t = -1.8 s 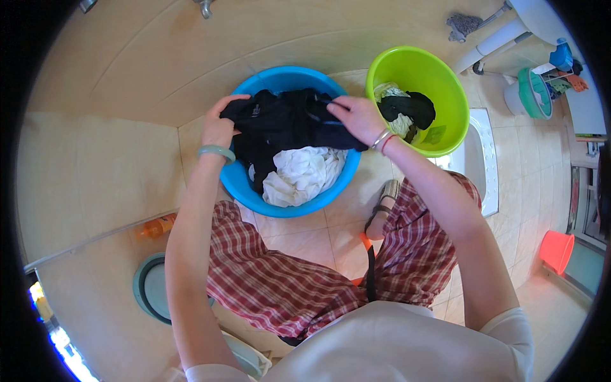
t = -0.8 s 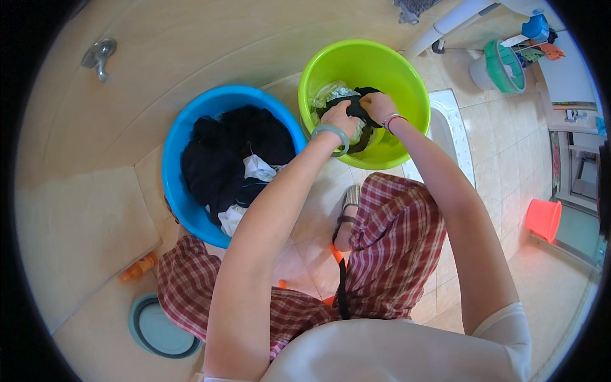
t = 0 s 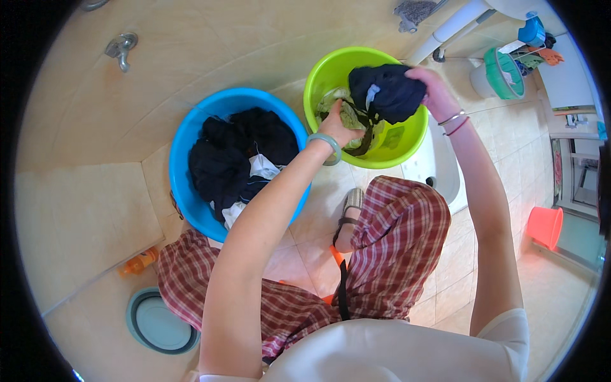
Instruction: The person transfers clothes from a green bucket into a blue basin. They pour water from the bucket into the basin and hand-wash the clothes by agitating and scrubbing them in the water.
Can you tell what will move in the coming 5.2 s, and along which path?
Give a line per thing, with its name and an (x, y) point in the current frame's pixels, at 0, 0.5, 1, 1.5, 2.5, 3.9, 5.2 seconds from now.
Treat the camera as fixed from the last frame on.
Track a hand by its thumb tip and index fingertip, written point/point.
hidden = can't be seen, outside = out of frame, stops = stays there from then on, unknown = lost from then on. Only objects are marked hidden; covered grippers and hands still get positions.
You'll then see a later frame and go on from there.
navy garment with grey trim: (387, 92) (356, 79) (242, 142) (251, 149) (262, 151) stops
greyish-white garment: (351, 122) (351, 122) (351, 122) (351, 122) (338, 116) (196, 145) (221, 149)
cream garment with blue panel: hidden hidden hidden hidden hidden (342, 124) (334, 108)
left hand: (361, 132)/(338, 103) (289, 89)/(300, 84) (213, 136)/(208, 116) (240, 140)/(237, 124) (339, 148)/(350, 143) (164, 130)/(165, 116) (335, 148)/(347, 141)
right hand: (409, 73)/(401, 76) (441, 35)/(406, 22) (275, 133)/(277, 124) (279, 144)/(280, 143) (352, 129)/(359, 124) (228, 135)/(229, 125) (329, 118)/(351, 103)

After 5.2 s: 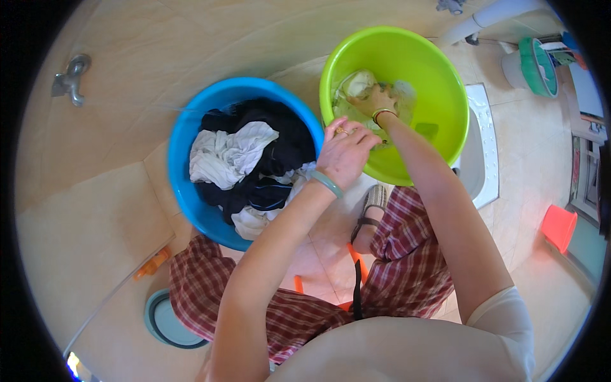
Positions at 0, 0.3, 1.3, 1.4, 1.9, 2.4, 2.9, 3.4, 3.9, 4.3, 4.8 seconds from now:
green bucket: (393, 105) (397, 105) (422, 154) (422, 154) (422, 154) (422, 154) (422, 154) (422, 154) (395, 104) (397, 104) (402, 167)
cream garment with blue panel: (359, 92) (369, 96) (463, 107) (441, 101) (176, 337) (210, 215) (232, 190) (200, 215) stops
blue-patterned white garment: hidden hidden (389, 143) (389, 143) (389, 143) (389, 143) (389, 143) (389, 143) (370, 101) (375, 103) (448, 148)
left hand: (364, 148)/(378, 141) (367, 145)/(380, 139) (375, 92)/(374, 84) (337, 77)/(356, 67) (71, 150)/(101, 69) (178, 205)/(179, 187) (190, 187)/(187, 161) (342, 126)/(349, 109) (375, 139)/(389, 134) (375, 136)/(389, 126) (384, 87)/(339, 30)
right hand: (353, 101)/(378, 84) (368, 96)/(386, 88) (517, 64)/(488, 42) (494, 73)/(473, 52) (340, 109)/(324, 88) (281, 177)/(273, 166) (252, 134)/(257, 119) (382, 80)/(379, 81) (386, 122)/(395, 107) (398, 113)/(398, 111) (464, 74)/(452, 57)

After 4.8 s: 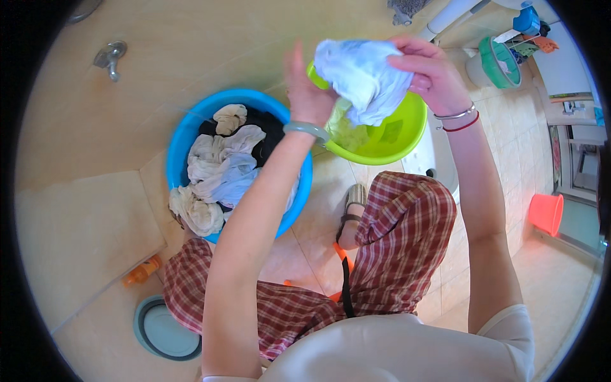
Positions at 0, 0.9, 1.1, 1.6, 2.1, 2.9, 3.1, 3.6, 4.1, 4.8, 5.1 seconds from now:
green bucket: (372, 129) (372, 129) (372, 129) (372, 129) (356, 97) (360, 99) (364, 102) stops
blue-patterned white garment: (364, 78) (223, 175) (200, 156) (255, 160) (259, 173) stops
plain white garment: (344, 129) (344, 129) (344, 129) (344, 129) (337, 105) (348, 99) (361, 94) (295, 109) (197, 138) (221, 156) (219, 154)
left hand: (346, 86)/(310, 45) (205, 167)/(194, 147) (179, 162)/(167, 145) (243, 183)/(245, 165) (345, 123)/(353, 115) (339, 124)/(344, 100) (345, 116)/(327, 81) (264, 98)/(270, 82) (152, 166)/(153, 158) (232, 167)/(225, 147) (328, 130)/(329, 109)
right hand: (397, 59)/(388, 50) (288, 145)/(287, 140) (258, 128)/(251, 123) (289, 138)/(283, 133) (343, 110)/(350, 99) (350, 101)/(359, 96) (374, 80)/(374, 85) (325, 113)/(322, 98) (242, 88)/(243, 86) (255, 121)/(252, 120) (350, 106)/(350, 101)

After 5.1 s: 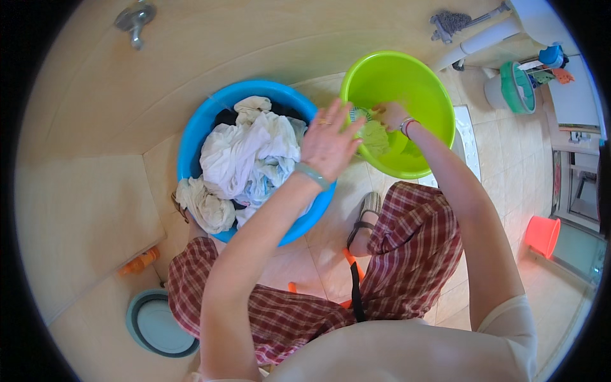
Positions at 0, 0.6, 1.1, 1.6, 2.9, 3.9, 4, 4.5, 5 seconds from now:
green bucket: (397, 115) (387, 116) (386, 116) (390, 117) (390, 117) (390, 117) (390, 117) (390, 112) (370, 113)
white garment with blue striped trim: (370, 132) (369, 119) (394, 109) (353, 68) (249, 155) (238, 149) stops
left hand: (357, 140)/(360, 119) (376, 150)/(374, 147) (363, 142)/(369, 138) (271, 51)/(336, 47) (263, 193)/(245, 155) (313, 137)/(291, 116) (326, 129)/(302, 108) (349, 130)/(319, 102) (300, 133)/(290, 121)
right hand: (373, 115)/(371, 109) (355, 137)/(357, 116) (401, 107)/(403, 101) (407, 44)/(387, 30) (279, 194)/(261, 160) (376, 100)/(377, 78) (382, 98)/(383, 77) (438, 123)/(446, 117) (440, 68)/(438, 59)

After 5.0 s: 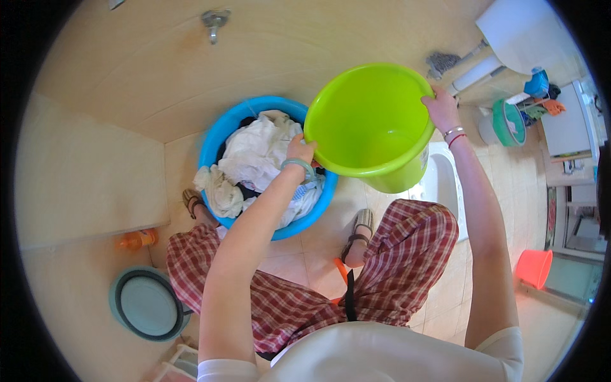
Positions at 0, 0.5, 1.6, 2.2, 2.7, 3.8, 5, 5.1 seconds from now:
green bucket: (370, 127) (292, 128) (236, 122) (237, 118) (238, 116) (354, 116) (418, 140) (413, 141)
left hand: (317, 141)/(310, 133) (202, 110)/(207, 117) (142, 116)/(150, 119) (147, 115)/(152, 120) (147, 115)/(155, 117) (280, 146)/(284, 148) (381, 131)/(372, 134) (367, 137)/(361, 142)
right hand: (426, 96)/(426, 91) (353, 45)/(365, 40) (298, 31)/(308, 28) (297, 34)/(308, 31) (300, 31)/(310, 29) (425, 75)/(423, 56) (461, 147)/(464, 139) (457, 140)/(459, 132)

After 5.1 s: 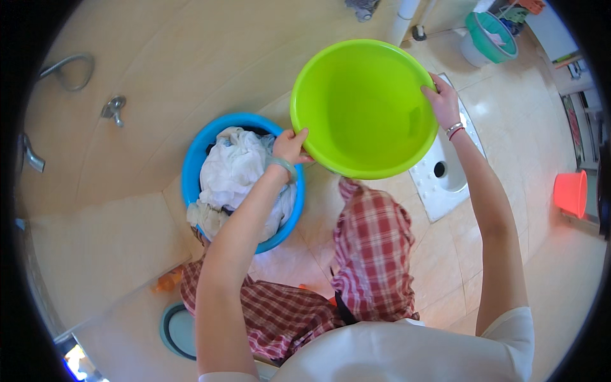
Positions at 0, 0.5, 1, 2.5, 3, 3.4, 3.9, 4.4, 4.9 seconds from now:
green bucket: (365, 109) (327, 142) (323, 137) (339, 97) (347, 105) (328, 112) stops
cream garment with blue panel: (206, 218) (206, 218) (206, 218) (206, 218) (206, 218) (206, 218) (224, 221) (208, 221) (222, 218)
white garment with blue striped trim: (233, 167) (233, 167) (233, 167) (233, 167) (233, 167) (247, 174) (262, 180) (252, 207) (281, 215)
left hand: (306, 129)/(305, 134) (288, 176)/(287, 170) (300, 167)/(303, 161) (274, 115)/(279, 109) (255, 138)/(253, 129) (216, 168)/(209, 162) (229, 187)/(223, 183) (213, 190)/(212, 182) (248, 200)/(247, 200)
right hand: (424, 86)/(424, 73) (274, 122)/(272, 97) (201, 170)/(208, 151) (397, 81)/(397, 77) (368, 61)/(369, 47) (217, 160)/(213, 145) (233, 164)/(240, 149) (246, 204)/(244, 195) (265, 216)/(266, 207)

